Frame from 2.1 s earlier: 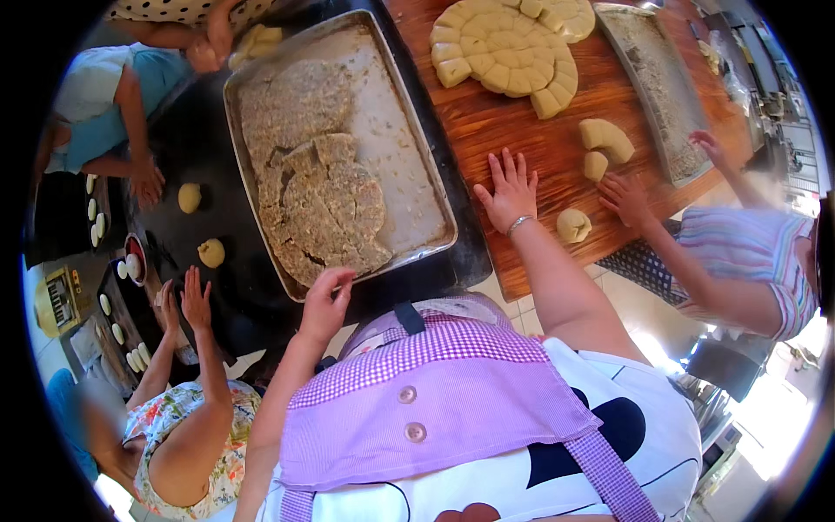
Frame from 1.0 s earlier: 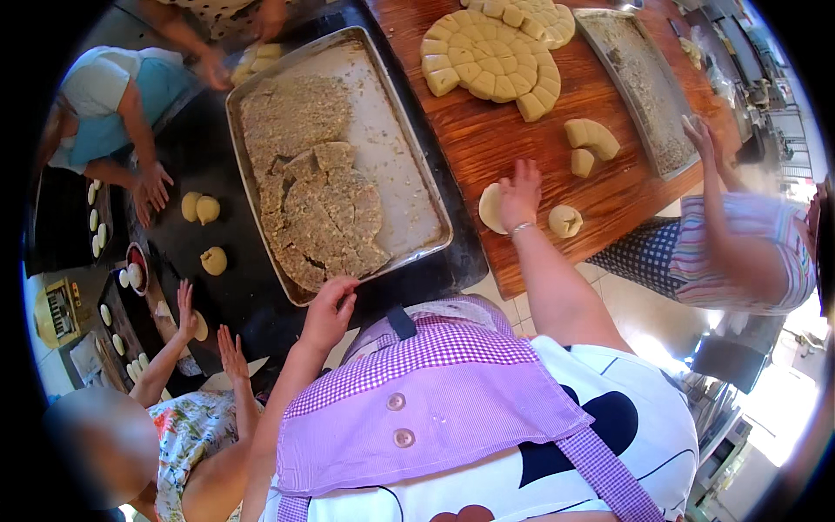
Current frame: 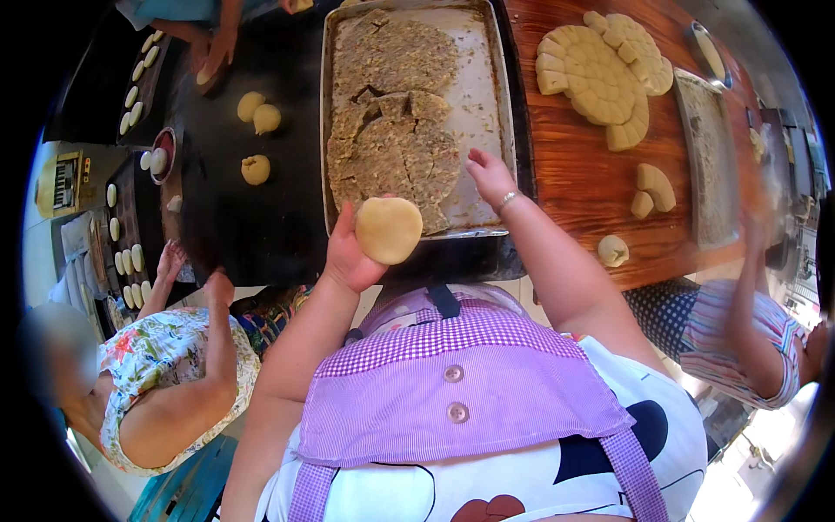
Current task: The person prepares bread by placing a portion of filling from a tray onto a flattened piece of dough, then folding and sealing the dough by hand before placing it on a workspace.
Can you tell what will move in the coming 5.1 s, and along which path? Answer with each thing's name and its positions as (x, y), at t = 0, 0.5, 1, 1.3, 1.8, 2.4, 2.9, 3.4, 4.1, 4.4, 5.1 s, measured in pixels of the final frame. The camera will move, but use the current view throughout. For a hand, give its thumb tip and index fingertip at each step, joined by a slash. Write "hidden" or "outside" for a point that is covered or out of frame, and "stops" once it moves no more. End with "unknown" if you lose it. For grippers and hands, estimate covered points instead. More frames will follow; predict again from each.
pale yellow dough piece: (388, 230) (378, 247) (388, 230) (401, 215) (429, 204) (431, 185) (436, 160) (445, 147) (445, 147) (439, 163) (428, 169)
brown nut filling chunk: (453, 180) (464, 184) (464, 188) (487, 182) (436, 195) (444, 197) (435, 167) (456, 154) (446, 161) (438, 180) (429, 173)
left hand: (343, 200)/(390, 195) (342, 223)/(379, 215) (360, 208)/(385, 200) (373, 193)/(397, 187) (416, 171)/(443, 168) (429, 174)/(437, 170) (442, 161)/(435, 145) (436, 135)/(426, 120) (411, 133)/(408, 118) (416, 158)/(424, 139) (417, 164)/(432, 145)
right hand: (466, 160)/(468, 151) (482, 175)/(486, 166) (482, 199)/(465, 166) (491, 196)/(488, 167) (446, 204)/(431, 145) (452, 164)/(439, 160) (454, 147)/(451, 141) (481, 130)/(450, 127) (467, 131)/(448, 125) (438, 154)/(442, 139) (427, 167)/(434, 146)

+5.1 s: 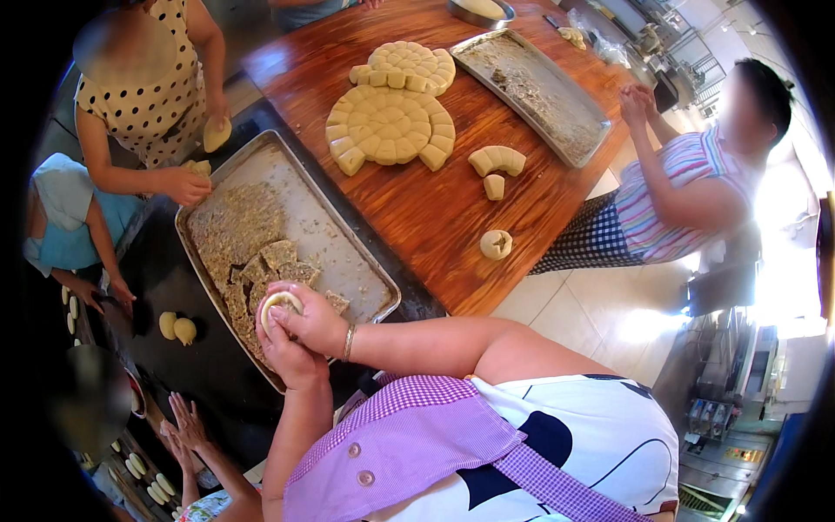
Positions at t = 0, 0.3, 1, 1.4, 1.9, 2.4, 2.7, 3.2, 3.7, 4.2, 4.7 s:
pale yellow dough piece: (279, 312) (271, 286) (271, 305) (283, 297) (286, 317) (278, 307) (267, 325) (281, 352) (284, 371) (253, 379) (252, 372)
brown nut filling chunk: (283, 313) (278, 292) (282, 299) (288, 304) (296, 311) hidden hidden hidden hidden hidden hidden
left hand: (270, 314)/(273, 292) (253, 289)/(257, 274) (253, 300)/(261, 281) (269, 294)/(279, 282) (267, 308)/(285, 297) (294, 310)/(276, 282) (272, 313)/(270, 286) (292, 332)/(286, 311) (301, 352)/(287, 331) (277, 357)/(260, 338) (250, 355)/(253, 337)
right hand: (275, 312)/(274, 292) (275, 275)/(277, 263) (278, 283)/(277, 268) (282, 298)/(278, 281) (285, 333)/(273, 294) (289, 294)/(288, 292) (285, 263)/(277, 269) (292, 274)/(274, 302) (289, 299)/(270, 327) (268, 330)/(257, 338) (263, 320)/(252, 325)

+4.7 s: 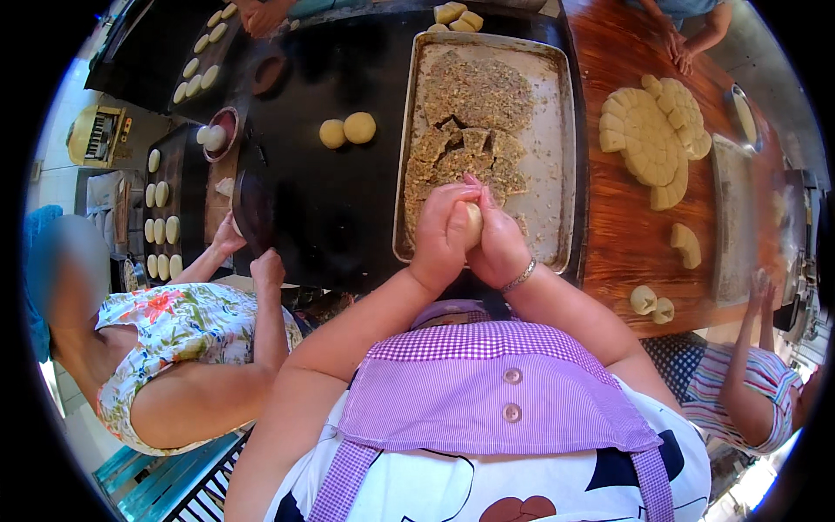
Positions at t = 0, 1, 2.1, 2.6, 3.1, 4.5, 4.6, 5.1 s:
pale yellow dough piece: (468, 223) (364, 165) hidden hidden hidden hidden hidden hidden
pale yellow dough piece: (661, 198) (649, 194) (607, 257) (601, 256) (614, 263) (473, 235) (477, 235) (508, 225)
left hand: (465, 206)/(473, 193) (440, 221)/(447, 195) (465, 239)/(476, 222) (476, 238)/(484, 232) (469, 244)/(475, 237) (438, 205)/(470, 213) (446, 200)/(478, 211) (494, 205)/(511, 202)
right hand: (485, 187)/(460, 180) (628, 190)/(645, 200) (585, 263)/(602, 243) (593, 225)/(609, 213) (578, 237)/(599, 219) (519, 244)/(519, 214) (522, 240)/(519, 204) (545, 201)/(507, 203)

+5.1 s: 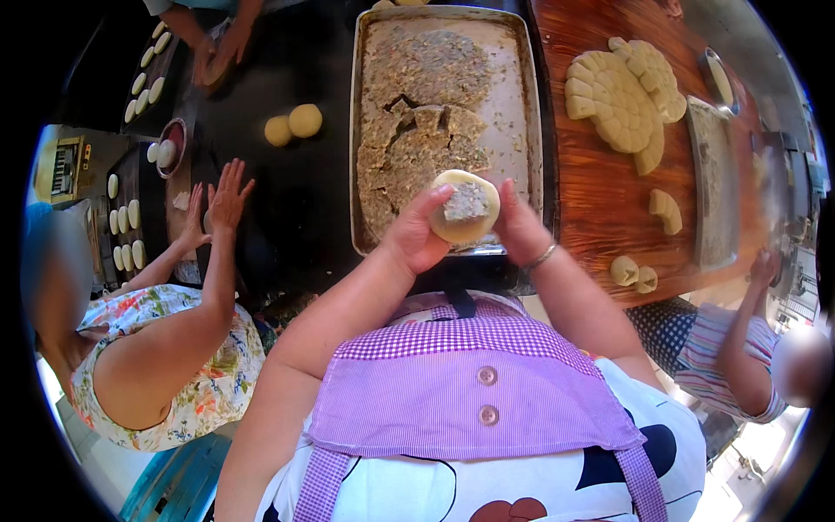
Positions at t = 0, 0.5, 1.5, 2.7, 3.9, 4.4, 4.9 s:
pale yellow dough piece: (463, 209) (454, 187) (468, 158) (467, 188) (387, 251) (381, 252) (388, 235)
brown nut filling chunk: (466, 202) (463, 202) (463, 177) hidden (374, 232) (383, 233) (384, 242)
left hand: (450, 187)/(470, 181) (458, 180)/(460, 169) (458, 153)/(458, 139) (457, 177)/(461, 160) (342, 216)/(379, 195) (349, 206)/(381, 190) (383, 228)/(389, 193)
right hand: (508, 176)/(468, 181) (483, 177)/(464, 169) (479, 149)/(469, 143) (498, 160)/(459, 161) (382, 225)/(394, 191) (399, 232)/(408, 194) (410, 212)/(401, 194)

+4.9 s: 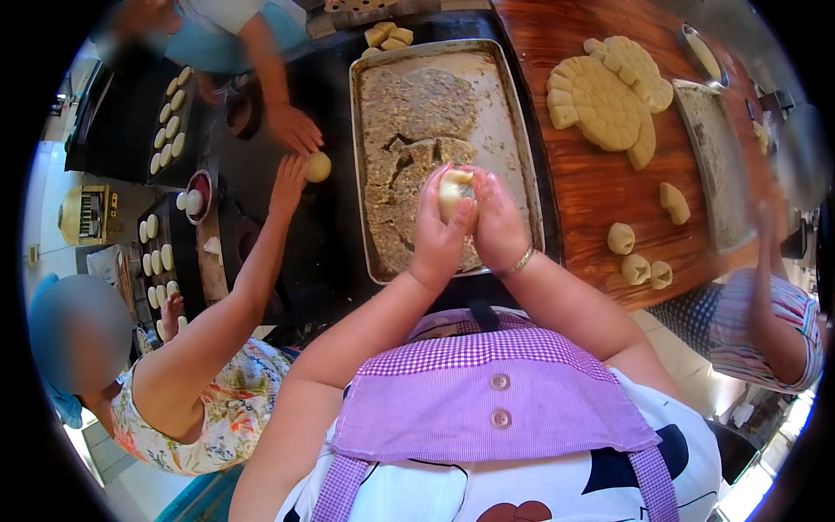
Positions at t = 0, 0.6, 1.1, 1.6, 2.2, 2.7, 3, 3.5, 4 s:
pale yellow dough piece: (455, 196) (462, 218) (471, 243) (459, 244) (442, 227) (284, 195) (273, 174) stops
pale yellow dough piece: hidden hidden hidden hidden hidden hidden (594, 134) (587, 131) (587, 152)
left hand: (450, 194)/(449, 175) (477, 227)/(464, 183) (490, 251)/(480, 216) (491, 272)/(461, 198) (439, 233)/(432, 205) (268, 185)/(272, 179) (321, 207)/(297, 188) (369, 238)/(363, 218) (392, 247)/(396, 231)
right hand: (467, 183)/(457, 177) (497, 169)/(468, 177) (491, 183)/(453, 201) (471, 197)/(433, 204) (446, 203)/(438, 180) (525, 178)/(530, 168) (606, 148)/(612, 151) (589, 136)/(604, 142) (586, 160)/(600, 154)

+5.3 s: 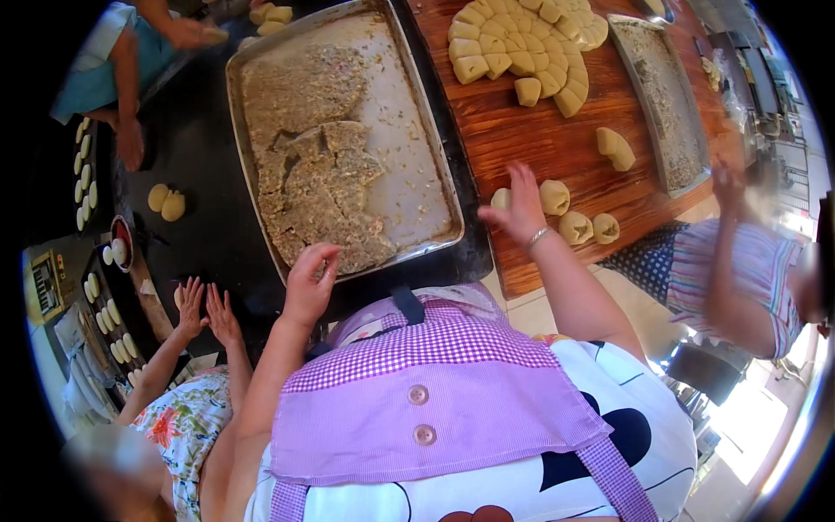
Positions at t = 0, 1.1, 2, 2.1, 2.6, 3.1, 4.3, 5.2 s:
pale yellow dough piece: (502, 201) (502, 202) (337, 249) (332, 257) (315, 262) (342, 242) (353, 217) (347, 196)
brown nut filling chunk: hidden (369, 164) (376, 165) (381, 169) (396, 174) (343, 220) (374, 233) (364, 216)
left hand: (335, 263)/(335, 252) (357, 260)/(360, 247) (300, 228)/(336, 216) (293, 239)/(329, 225) (301, 250)/(319, 232) (304, 210)/(349, 202) (361, 207)/(354, 188) (339, 187)/(346, 169)
right hand: (487, 198)/(505, 165) (509, 191)/(523, 169) (380, 188)/(385, 143) (378, 191)/(387, 149) (390, 193)/(400, 168) (355, 238)/(344, 200) (373, 202)/(358, 187) (359, 183)/(347, 164)

